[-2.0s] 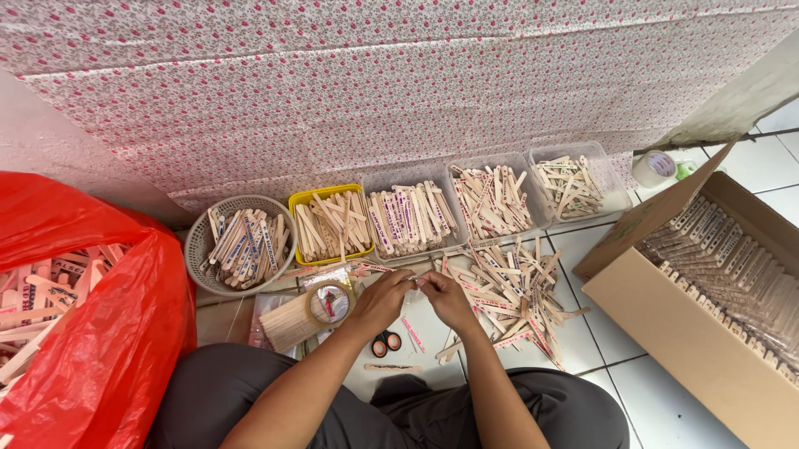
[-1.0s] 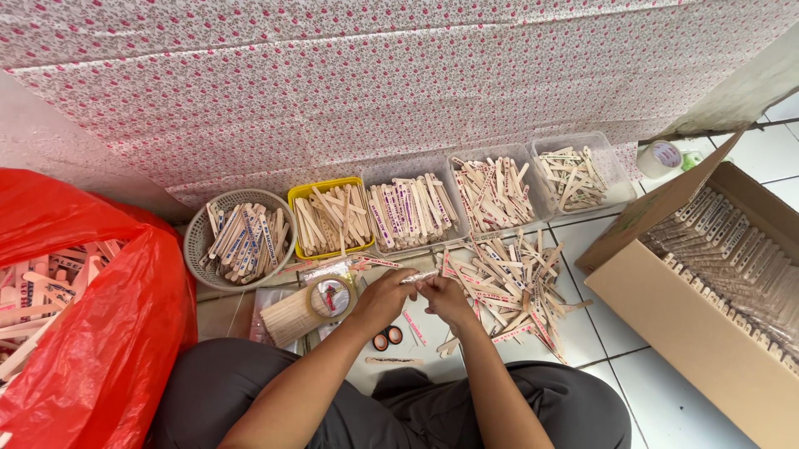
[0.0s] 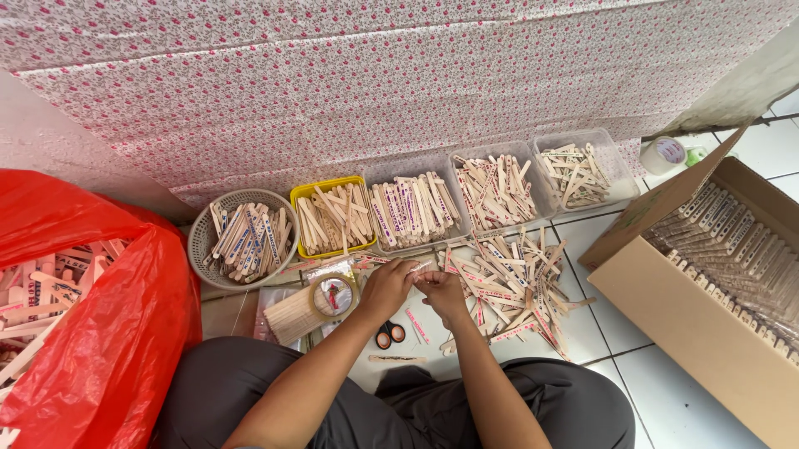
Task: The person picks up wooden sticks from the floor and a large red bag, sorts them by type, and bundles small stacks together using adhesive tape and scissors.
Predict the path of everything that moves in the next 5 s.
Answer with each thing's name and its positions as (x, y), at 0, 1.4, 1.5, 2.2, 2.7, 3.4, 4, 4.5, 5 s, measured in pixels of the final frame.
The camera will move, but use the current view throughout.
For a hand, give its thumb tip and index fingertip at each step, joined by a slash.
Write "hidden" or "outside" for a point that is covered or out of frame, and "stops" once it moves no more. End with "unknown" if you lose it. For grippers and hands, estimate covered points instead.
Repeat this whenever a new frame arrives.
flat taped bundle of wooden sticks: (418, 269) (395, 326) (400, 325) (630, 349) (639, 366) stops
flat taped bundle of wooden sticks: (295, 316) (295, 316) (295, 316) (295, 316) (336, 339) (472, 415) (609, 364) (691, 427) (691, 427)
left hand: (415, 274)/(416, 264) (399, 282)/(397, 264) (402, 283)/(398, 265) (376, 292)/(371, 280) (301, 324)/(294, 309) (438, 355)/(438, 337) (402, 288)/(399, 286) (421, 302)/(416, 296) (424, 304)/(418, 295)
right hand: (413, 280)/(414, 282) (404, 312)/(404, 302) (409, 312)/(411, 302) (623, 360)/(626, 360) (492, 346)/(498, 319) (463, 349)/(458, 317) (611, 355)/(607, 356) (550, 320)/(568, 310) (479, 274)/(486, 267)

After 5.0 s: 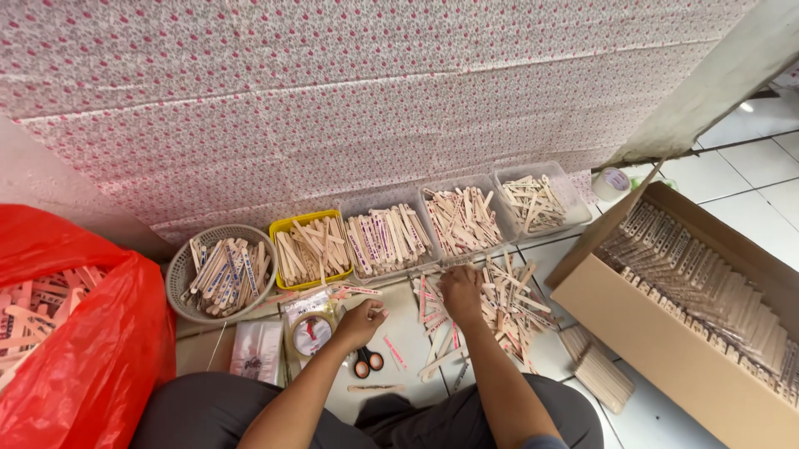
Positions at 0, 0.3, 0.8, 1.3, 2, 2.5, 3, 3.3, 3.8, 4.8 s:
handful of printed wooden sticks: hidden hidden (449, 297) (440, 302) (435, 291) (426, 269) (389, 267) (392, 272) (404, 279) (339, 258)
left hand: (385, 312)/(380, 306) (387, 314)/(386, 305) (389, 322)/(387, 313) (386, 328)/(385, 318) (430, 338)/(407, 282) (461, 285)/(441, 264) (408, 261)/(406, 265) (415, 269)/(411, 274) (428, 280)/(422, 277) (370, 260)/(356, 257)
right hand: (438, 285)/(444, 278) (433, 322)/(455, 279) (453, 323)/(465, 288) (457, 320)/(457, 296) (447, 312)/(446, 292) (431, 304)/(436, 268) (460, 286)/(448, 261) (473, 279)/(458, 256) (442, 290)/(439, 245) (384, 342)/(376, 320)

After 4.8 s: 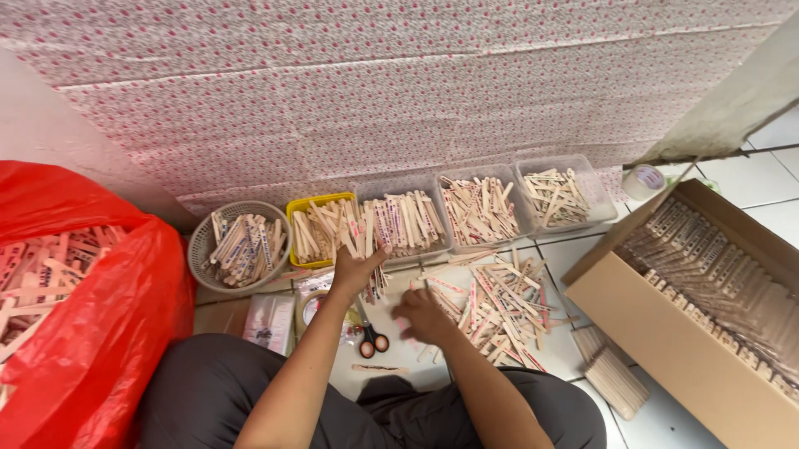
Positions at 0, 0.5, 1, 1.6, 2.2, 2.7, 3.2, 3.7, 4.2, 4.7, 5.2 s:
handful of printed wooden sticks: (362, 249) (352, 250) (349, 254) (328, 258) (338, 256) (340, 255) (341, 260) (387, 283) (392, 288) (398, 285) (404, 293)
dark-stained wooden stick: (380, 368) (380, 368) (380, 368) (380, 368) (380, 368) (380, 368) (370, 346) hidden hidden hidden hidden
left hand: (393, 253)/(379, 249) (376, 250)/(367, 248) (372, 249)/(363, 248) (351, 250)/(343, 251) (359, 252)/(351, 250) (363, 254)/(355, 253) (363, 259)/(355, 258) (406, 280)/(398, 284) (411, 283)/(403, 285) (419, 285)/(404, 282) (425, 295)/(411, 292)
right hand: (403, 337)/(396, 314) (446, 305)/(455, 295) (449, 294)/(454, 290) (386, 319)/(381, 291) (432, 303)/(432, 296) (383, 346)/(383, 341) (393, 349)/(393, 337) (430, 308)/(437, 297) (431, 298)/(438, 291) (421, 275)/(400, 268) (424, 277)/(413, 260)

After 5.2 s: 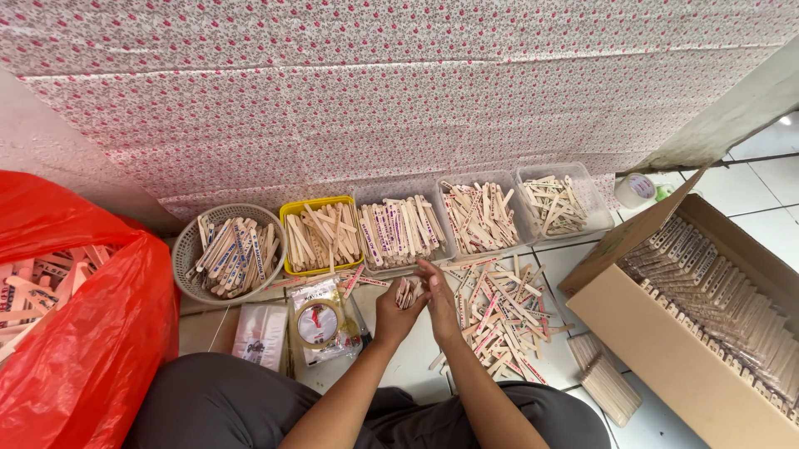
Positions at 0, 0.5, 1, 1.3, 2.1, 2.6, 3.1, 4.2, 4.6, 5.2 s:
handful of printed wooden sticks: (408, 293) (397, 307) (396, 304) (398, 301) (403, 292) (402, 293) (398, 287) (431, 321) (427, 317) (389, 277)
left hand: (428, 295)/(414, 292) (418, 302)/(408, 291) (416, 300)/(411, 293) (415, 301)/(410, 290) (427, 291)/(412, 291) (421, 288)/(410, 291) (420, 285)/(408, 291) (453, 322)/(450, 308) (443, 323)/(442, 310) (414, 268)/(403, 272)
right hand: (432, 277)/(419, 259) (383, 309)/(387, 282) (380, 316)/(386, 282) (377, 324)/(383, 288) (456, 291)/(471, 287) (477, 287)/(478, 287) (462, 297)/(464, 295) (457, 266)/(438, 271) (462, 263)/(444, 265) (415, 289)/(407, 282)

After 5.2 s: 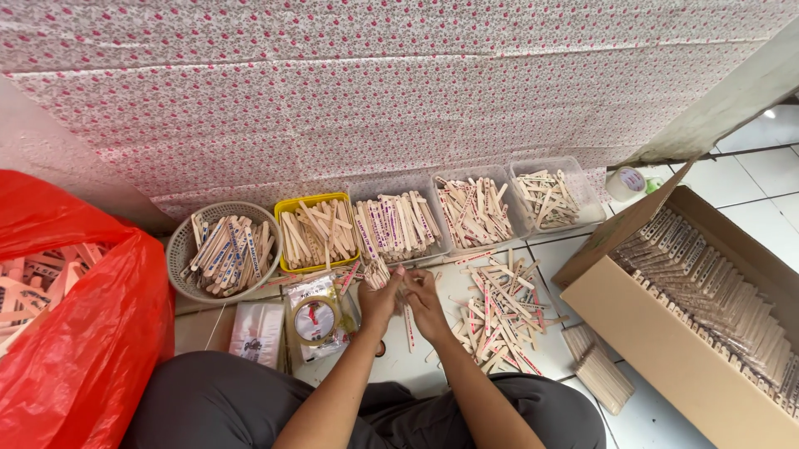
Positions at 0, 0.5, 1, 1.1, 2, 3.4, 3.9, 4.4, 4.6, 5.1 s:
handful of printed wooden sticks: (378, 277) (388, 290) (396, 295) (394, 296) (416, 294) (406, 289) (395, 290) (410, 291) (407, 288) (403, 289)
left hand: (404, 267)/(393, 272) (414, 293)/(399, 285) (411, 300)/(397, 286) (408, 302)/(397, 286) (422, 314)/(411, 293) (415, 297)/(402, 283) (401, 302)/(381, 283) (409, 279)/(410, 276) (408, 278)/(403, 272) (401, 274)/(401, 265)
right hand: (405, 288)/(397, 281) (443, 293)/(442, 285) (386, 315)/(388, 272) (389, 315)/(390, 273) (404, 294)/(408, 291) (427, 281)/(421, 286) (436, 276)/(424, 274) (415, 281)/(403, 283) (410, 281)/(402, 288) (406, 293)/(411, 262)

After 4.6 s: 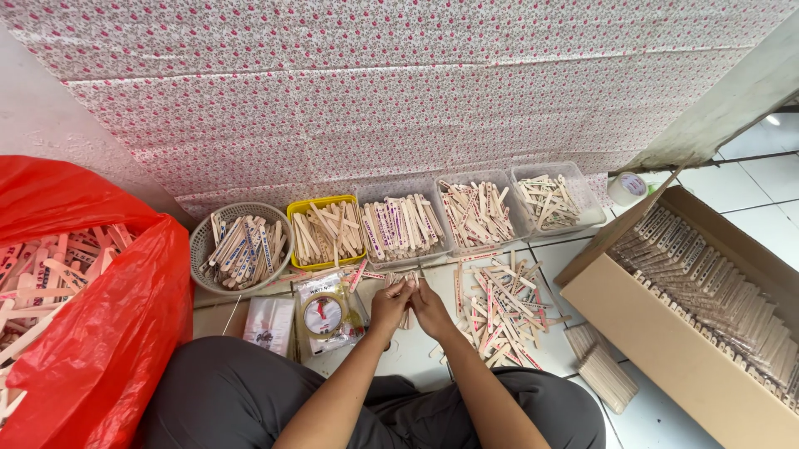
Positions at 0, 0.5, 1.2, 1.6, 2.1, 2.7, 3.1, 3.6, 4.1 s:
handful of printed wooden sticks: (409, 292) (405, 292) (407, 287) (407, 288) (401, 287) (396, 289) (402, 309) (401, 301) (396, 288)
left hand: (411, 282)/(406, 277) (404, 277)/(404, 269) (393, 276)/(397, 268) (393, 273)/(397, 266) (402, 275)/(400, 268) (403, 274)/(403, 269) (409, 287)/(413, 289) (393, 278)/(400, 290) (372, 267)/(381, 282)
right hand: (413, 284)/(405, 292) (408, 295)/(414, 266) (413, 283)/(415, 273) (413, 282)/(414, 273) (403, 292)/(406, 279) (398, 305)/(402, 284) (383, 349)/(409, 267) (394, 332)/(415, 269) (396, 301)/(411, 306)

